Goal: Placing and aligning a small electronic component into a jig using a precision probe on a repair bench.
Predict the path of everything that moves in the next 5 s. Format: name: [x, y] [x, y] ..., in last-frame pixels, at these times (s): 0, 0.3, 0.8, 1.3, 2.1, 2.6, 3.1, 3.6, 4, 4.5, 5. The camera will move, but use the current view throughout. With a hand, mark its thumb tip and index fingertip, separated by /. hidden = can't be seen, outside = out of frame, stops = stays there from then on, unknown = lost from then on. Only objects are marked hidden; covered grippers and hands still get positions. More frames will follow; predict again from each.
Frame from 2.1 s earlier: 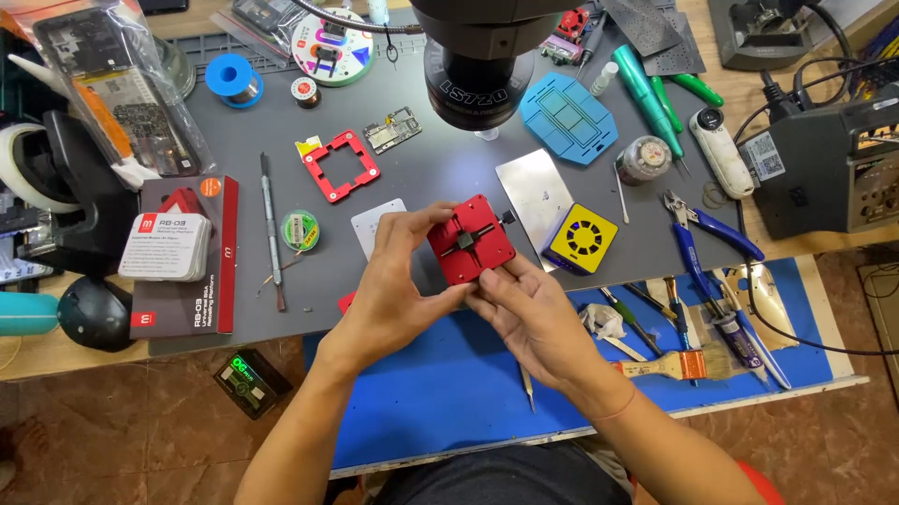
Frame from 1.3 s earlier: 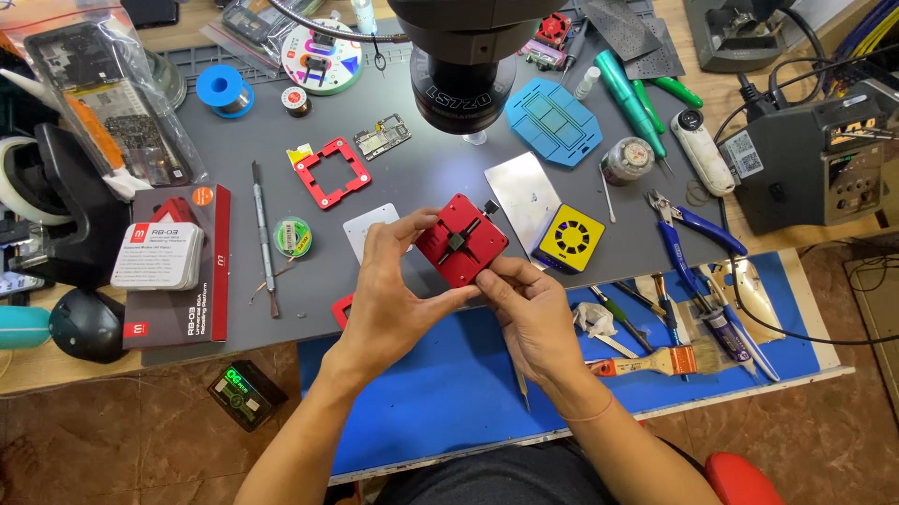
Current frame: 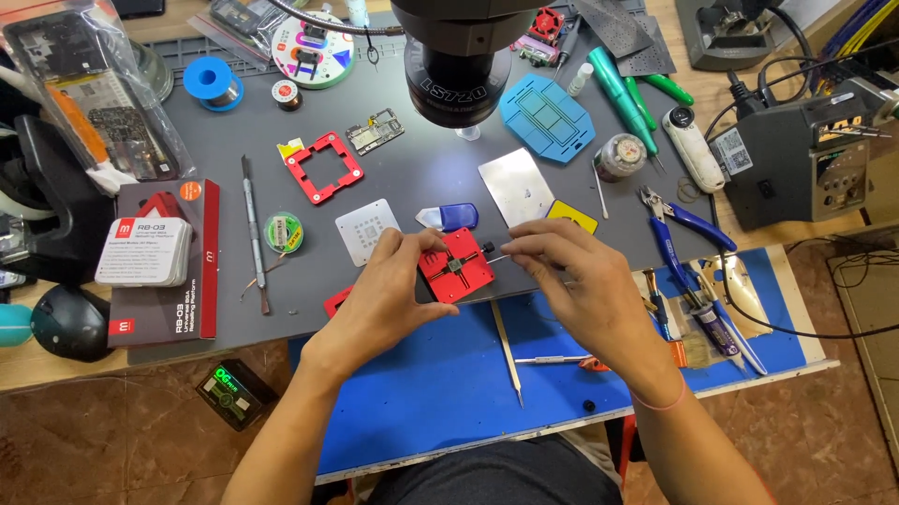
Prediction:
red metal jig base with black knob: [457, 265] [456, 266] [456, 266] [454, 266] [454, 266] [453, 266] [453, 266] [453, 265] [454, 266] [455, 264] [436, 240]
thin metal hex key: [497, 258] hidden hidden hidden hidden hidden hidden hidden hidden hidden [497, 238]
left hand: [447, 315]/[441, 248] [448, 314]/[440, 250] [449, 315]/[441, 248] [448, 314]/[439, 249] [448, 312]/[441, 249] [448, 313]/[441, 250] [448, 313]/[441, 250] [450, 313]/[441, 250] [446, 313]/[443, 249] [445, 311]/[447, 249] [438, 292]/[416, 227]
right hand: [524, 255]/[502, 238] [514, 260]/[500, 243] [498, 266]/[486, 259] [495, 278]/[482, 269] [487, 274]/[473, 257] [484, 277]/[477, 258] [485, 279]/[478, 260] [485, 280]/[478, 259] [492, 281]/[490, 267] [495, 274]/[492, 264] [520, 235]/[518, 236]

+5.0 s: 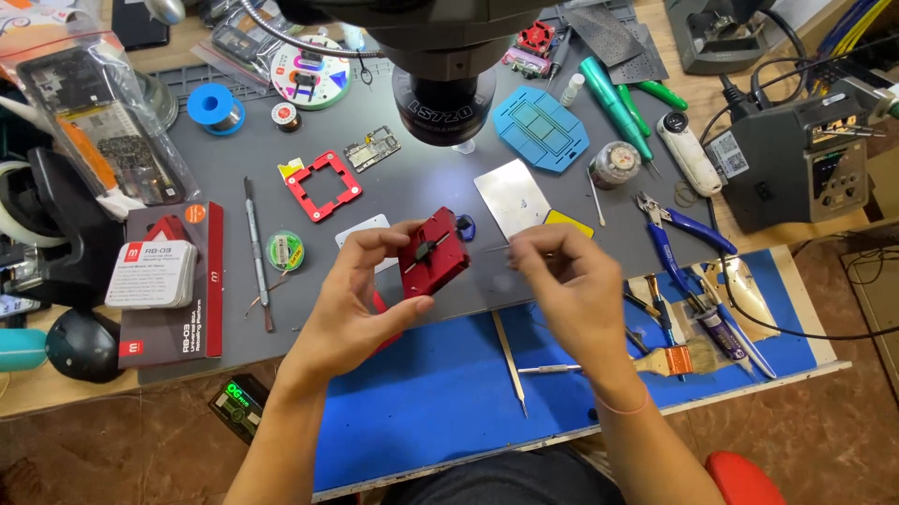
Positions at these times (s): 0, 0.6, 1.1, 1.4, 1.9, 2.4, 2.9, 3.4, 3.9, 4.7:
red metal jig base with black knob: [433, 254] [448, 251] [346, 241] [370, 247] [388, 251] [393, 249] [438, 285] stops
plain red square frame: hidden hidden [364, 326] [466, 294] [447, 324] [427, 336] [446, 202] [428, 187] stops
notched red frame with corner magnets: [323, 185] [323, 185] [323, 185] [323, 185] [323, 185] [323, 185] [323, 185] [322, 187] [378, 238] [432, 282]
thin metal hex key: [493, 250] [469, 254] [442, 257] [426, 258] [399, 261] [400, 258] hidden hidden hidden hidden
left hand: [436, 305]/[412, 242] [443, 301]/[419, 231] [350, 294]/[311, 214] [367, 293]/[345, 229] [361, 281]/[378, 225] [375, 282]/[382, 222] [428, 328]/[434, 259] [337, 217]/[302, 155] [387, 277]/[363, 197] [435, 316]/[419, 248]
right hand: [515, 246]/[513, 247] [463, 252]/[457, 239] [377, 344]/[379, 334] [471, 329]/[472, 313] [453, 369]/[452, 351] [435, 371]/[441, 356] [436, 231]/[447, 221] [460, 241]/[450, 206] [537, 270]/[523, 266] [494, 291]/[477, 271]

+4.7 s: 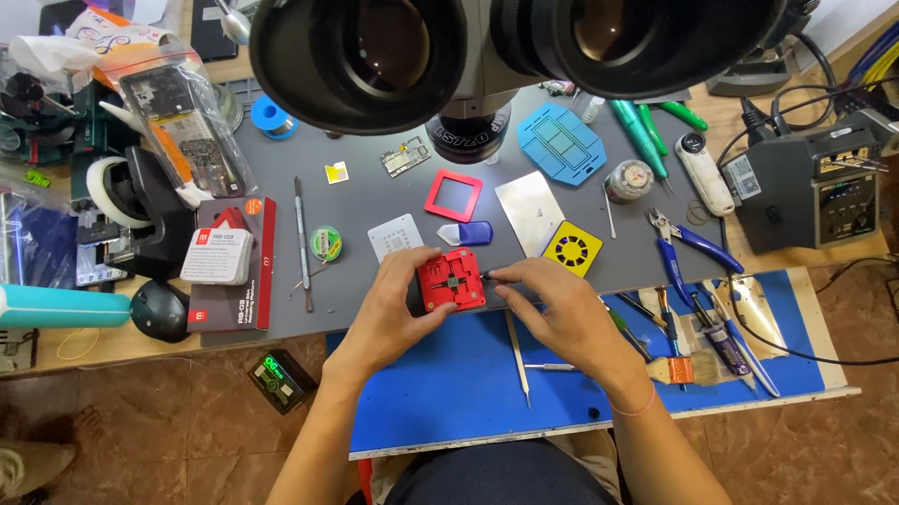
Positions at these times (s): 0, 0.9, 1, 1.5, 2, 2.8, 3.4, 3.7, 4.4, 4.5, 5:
left hand: [451, 311]/[440, 251] [454, 317]/[440, 255] [450, 319]/[433, 256] [450, 316]/[431, 254] [452, 310]/[402, 249] [462, 307]/[414, 271] [456, 314]/[414, 252] [413, 285]/[381, 237] [387, 263]/[376, 214] [385, 250]/[378, 227] [365, 272]/[373, 249]
right hand: [503, 293]/[489, 274] [477, 314]/[464, 254] [479, 314]/[466, 254] [476, 309]/[461, 249] [458, 309]/[459, 253] [458, 289]/[446, 244] [469, 315]/[453, 247] [471, 315]/[460, 248] [489, 302]/[478, 255] [501, 290]/[486, 258] [514, 290]/[510, 310]

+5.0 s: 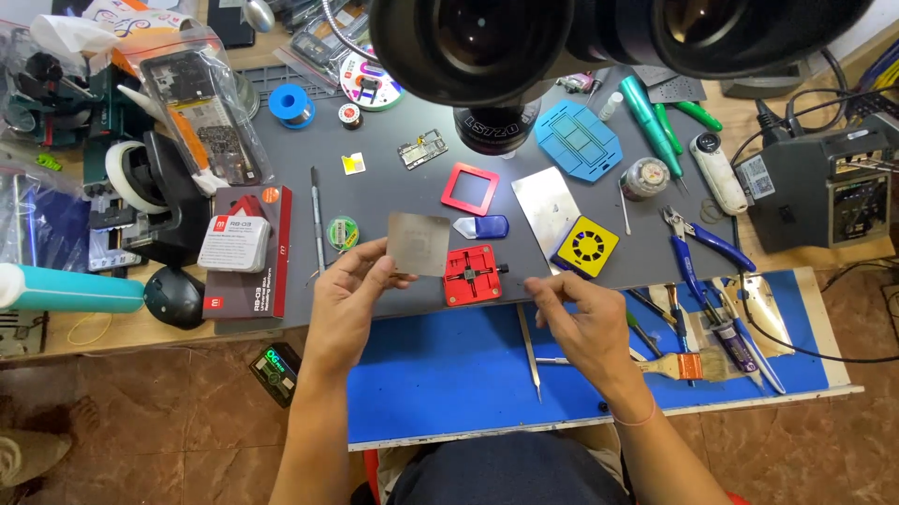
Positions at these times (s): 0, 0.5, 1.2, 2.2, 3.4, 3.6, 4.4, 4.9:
red metal jig base with black knob: [471, 275] [471, 275] [471, 275] [464, 278] [470, 280] [471, 283] [461, 251] [461, 250]
notched red frame with corner magnets: [471, 275] [471, 275] [471, 275] [464, 277] [470, 279] [471, 282] [461, 250] [461, 249]
square perforated metal stencil: [417, 244] [455, 277] [475, 269] [474, 273] [470, 278] [471, 282] [461, 249] [461, 249]
left hand: [385, 261]/[393, 238] [426, 302]/[434, 278] [416, 269]/[422, 248] [458, 316]/[438, 248] [452, 311]/[438, 244] [451, 310]/[438, 250] [444, 255]/[432, 218] [443, 254]/[433, 219]
right hand: [534, 281]/[528, 301] [514, 307]/[517, 281] [502, 284]/[502, 265] [501, 289]/[502, 269] [490, 306]/[506, 249] [493, 292]/[512, 249] [476, 255]/[486, 219] [471, 254]/[482, 221]

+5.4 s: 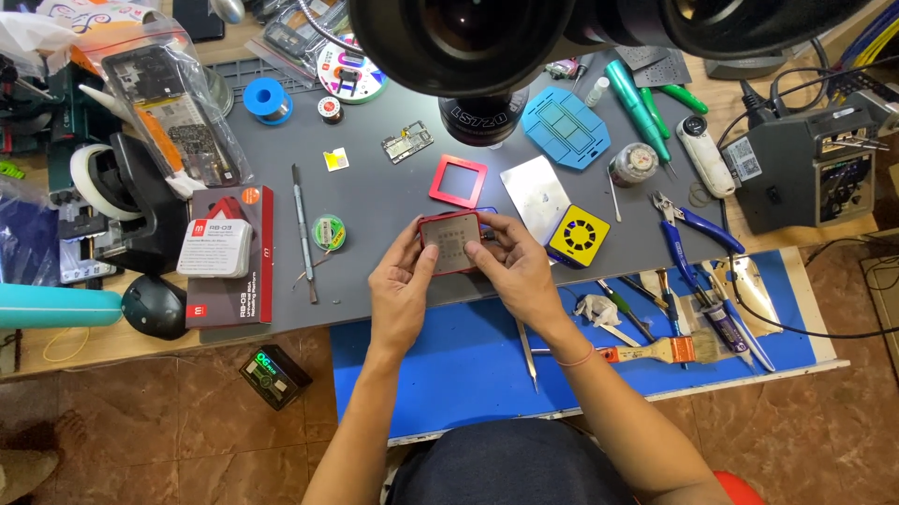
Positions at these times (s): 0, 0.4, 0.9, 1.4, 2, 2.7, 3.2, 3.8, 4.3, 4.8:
red metal jig base with black knob: [451, 245] [452, 245] [451, 246] [451, 246] [451, 247] [450, 255] [448, 269] [448, 264] stops
notched red frame with corner magnets: [451, 244] [452, 244] [451, 244] [451, 244] [451, 246] [450, 254] [448, 267] [448, 263] stops
square perforated metal stencil: [451, 244] [452, 244] [451, 244] [451, 246] [451, 246] [450, 254] [448, 267] [448, 263] stops
left hand: [433, 248]/[421, 215] [435, 250]/[421, 216] [436, 251]/[421, 219] [436, 252]/[420, 219] [438, 250]/[422, 220] [435, 259]/[419, 233] [430, 270]/[418, 242] [431, 265]/[418, 240] stops
right hand: [465, 248]/[474, 212] [466, 250]/[474, 213] [464, 250]/[472, 215] [465, 251]/[473, 215] [466, 252]/[474, 216] [465, 261]/[470, 223] [461, 294]/[471, 233] [462, 291]/[471, 234] [460, 288]/[471, 232] [481, 229]/[481, 203]

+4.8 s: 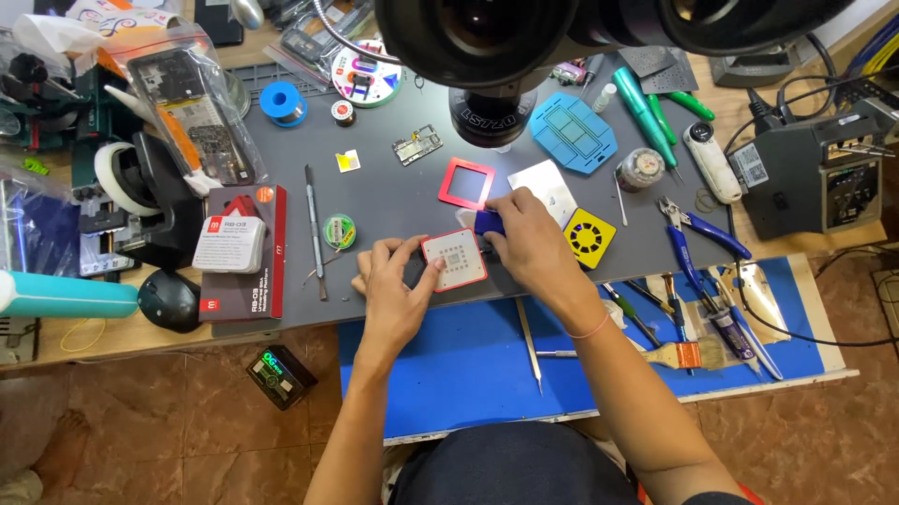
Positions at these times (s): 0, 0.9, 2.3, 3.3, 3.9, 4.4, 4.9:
plain red square frame: [466, 184] [461, 164] [471, 161] stops
small blue tool with white tip: [482, 220] [409, 196] stops
yellow and blue square fan: [587, 238] [587, 238] [585, 242] [665, 223] stops
left hand: [440, 261]/[425, 241] [446, 262]/[437, 264] [453, 295]/[441, 265] stops
right hand: [489, 231]/[490, 205] [471, 181]/[482, 179] [566, 270]/[583, 204] [598, 259]/[592, 250] [591, 266]/[582, 254] [600, 261]/[587, 251] [618, 250]/[604, 241]

